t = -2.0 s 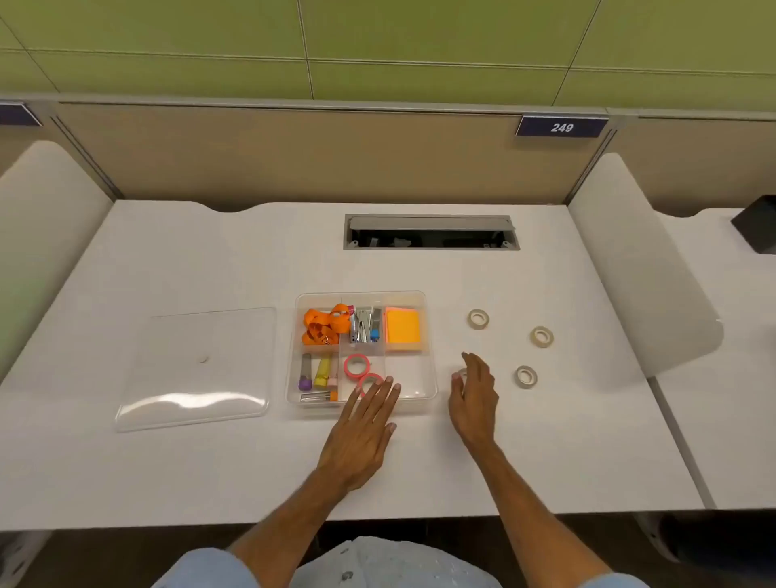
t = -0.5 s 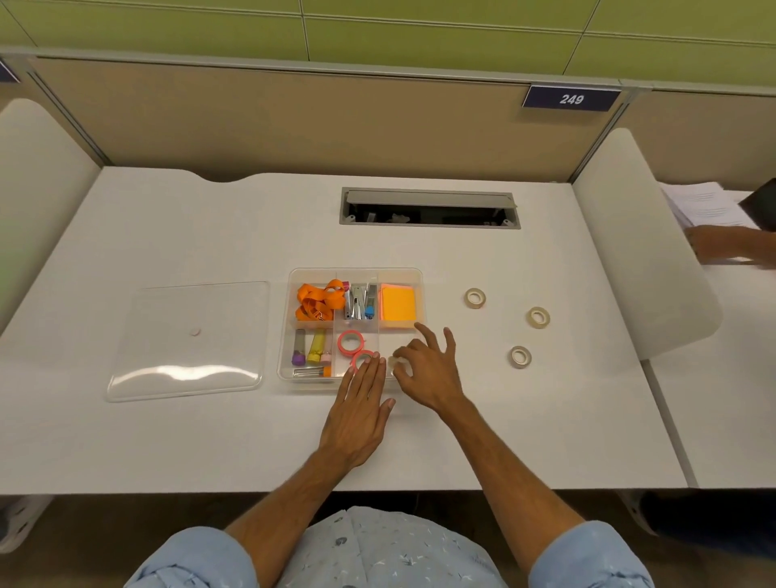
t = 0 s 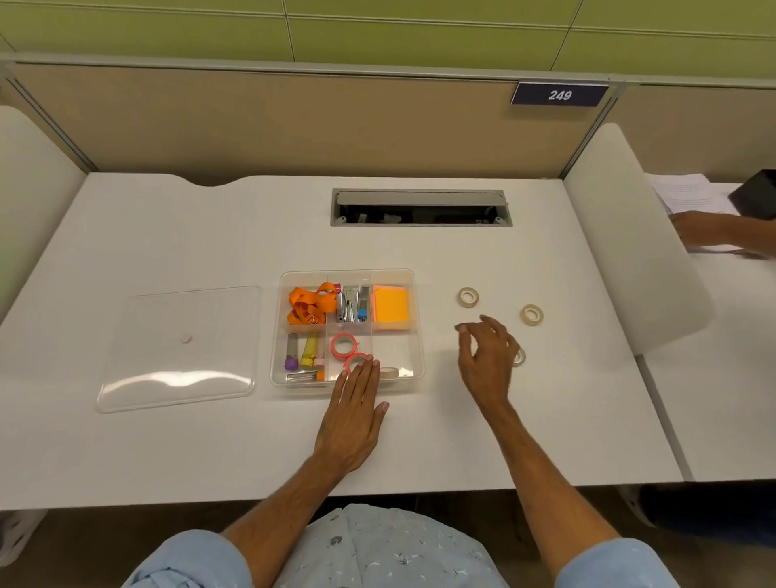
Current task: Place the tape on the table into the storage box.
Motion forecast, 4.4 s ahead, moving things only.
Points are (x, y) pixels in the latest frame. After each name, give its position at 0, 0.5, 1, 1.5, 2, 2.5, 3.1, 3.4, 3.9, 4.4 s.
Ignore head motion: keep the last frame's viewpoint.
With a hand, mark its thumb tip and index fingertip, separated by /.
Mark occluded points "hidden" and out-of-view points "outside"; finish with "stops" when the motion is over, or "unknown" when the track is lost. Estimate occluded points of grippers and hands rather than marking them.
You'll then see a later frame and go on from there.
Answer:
small clear tape roll: (518, 355) (510, 352) (444, 337) (405, 369) (400, 366) stops
small clear tape roll: (467, 297) (467, 297) (467, 297) (467, 297) (467, 297) (464, 302) (446, 341) (408, 340) (399, 349) (399, 349)
right hand: (470, 332)/(460, 331) (505, 376)/(508, 354) (441, 343)/(449, 330) (402, 362)/(410, 360) (462, 321)/(458, 317) (465, 338)/(467, 311) (444, 353)/(450, 336) (410, 352)/(413, 324) (439, 343)/(434, 318) (510, 348)/(529, 321)

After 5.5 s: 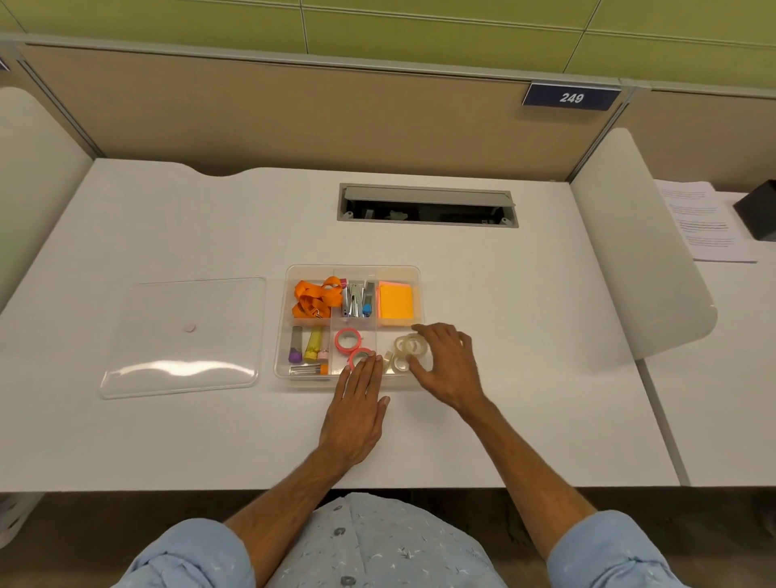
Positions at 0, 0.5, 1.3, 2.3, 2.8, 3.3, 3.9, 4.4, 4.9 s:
right hand: (411, 358)/(416, 332) (411, 358)/(408, 347) (397, 365)/(394, 339) (396, 364)/(402, 347) (398, 367)/(404, 350) (398, 365)/(397, 346) (394, 370)/(387, 351) (402, 351)/(407, 332) (386, 347)/(402, 338)

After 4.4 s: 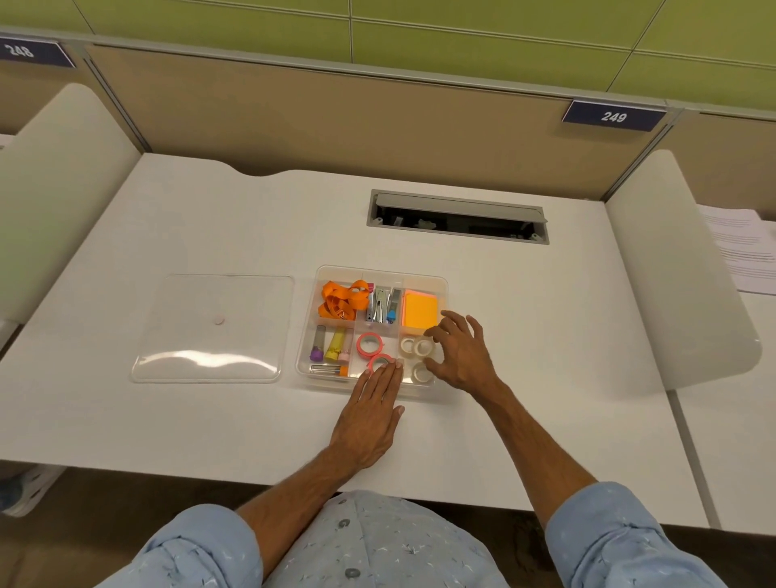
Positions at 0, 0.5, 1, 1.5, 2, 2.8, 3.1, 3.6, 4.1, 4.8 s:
right hand: (424, 360)/(431, 342) (408, 355)/(424, 347) (402, 356)/(424, 338) (439, 362)/(435, 346) (432, 375)/(438, 355) (403, 363)/(408, 361) (420, 369)/(419, 370) (431, 380)/(434, 368) (430, 371)/(433, 367) (425, 376)/(425, 365)

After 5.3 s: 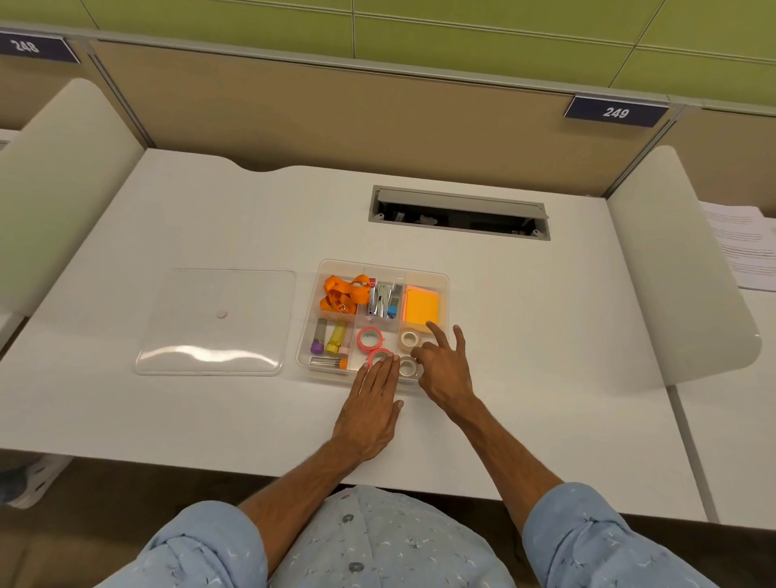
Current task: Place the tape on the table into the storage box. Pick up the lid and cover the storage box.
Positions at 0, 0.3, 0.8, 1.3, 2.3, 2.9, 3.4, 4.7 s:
clear plastic box lid: (219, 319) (219, 319) (219, 319) (219, 319) (201, 326) (179, 275) (300, 269) (379, 321)
left hand: (400, 399)/(392, 364) (400, 406)/(392, 366) (400, 391)/(392, 359) (279, 351)/(275, 328) (194, 375)/(207, 337) (153, 264)/(179, 231) (224, 253)/(191, 232) (301, 321)/(302, 307)
right hand: (423, 376)/(418, 363) (422, 377)/(417, 365) (435, 358)/(422, 350) (339, 333)/(324, 323) (241, 369)/(244, 362) (270, 266)/(266, 266) (377, 266)/(368, 273) (450, 316)/(454, 303)

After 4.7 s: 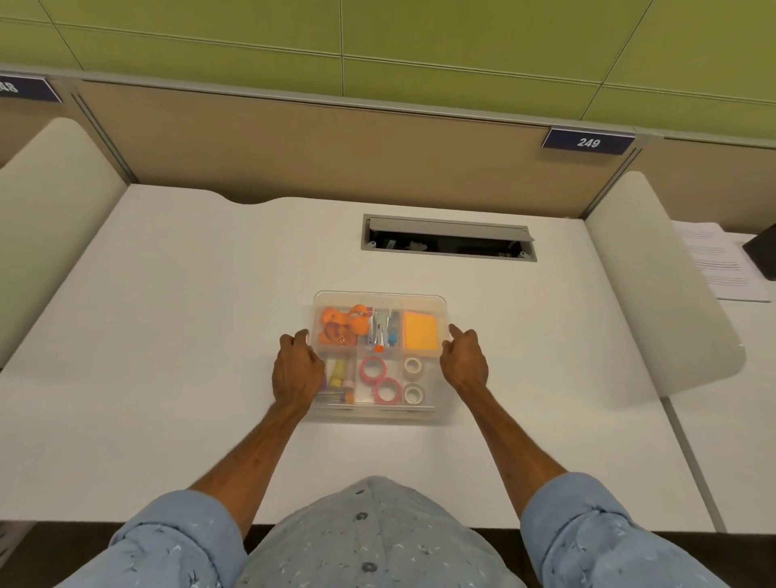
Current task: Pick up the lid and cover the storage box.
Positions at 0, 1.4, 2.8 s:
left hand: (302, 355)/(302, 340) (337, 349)/(320, 321) (351, 320)/(338, 293)
right hand: (452, 342)/(454, 328) (425, 349)/(440, 323) (415, 314)/(428, 289)

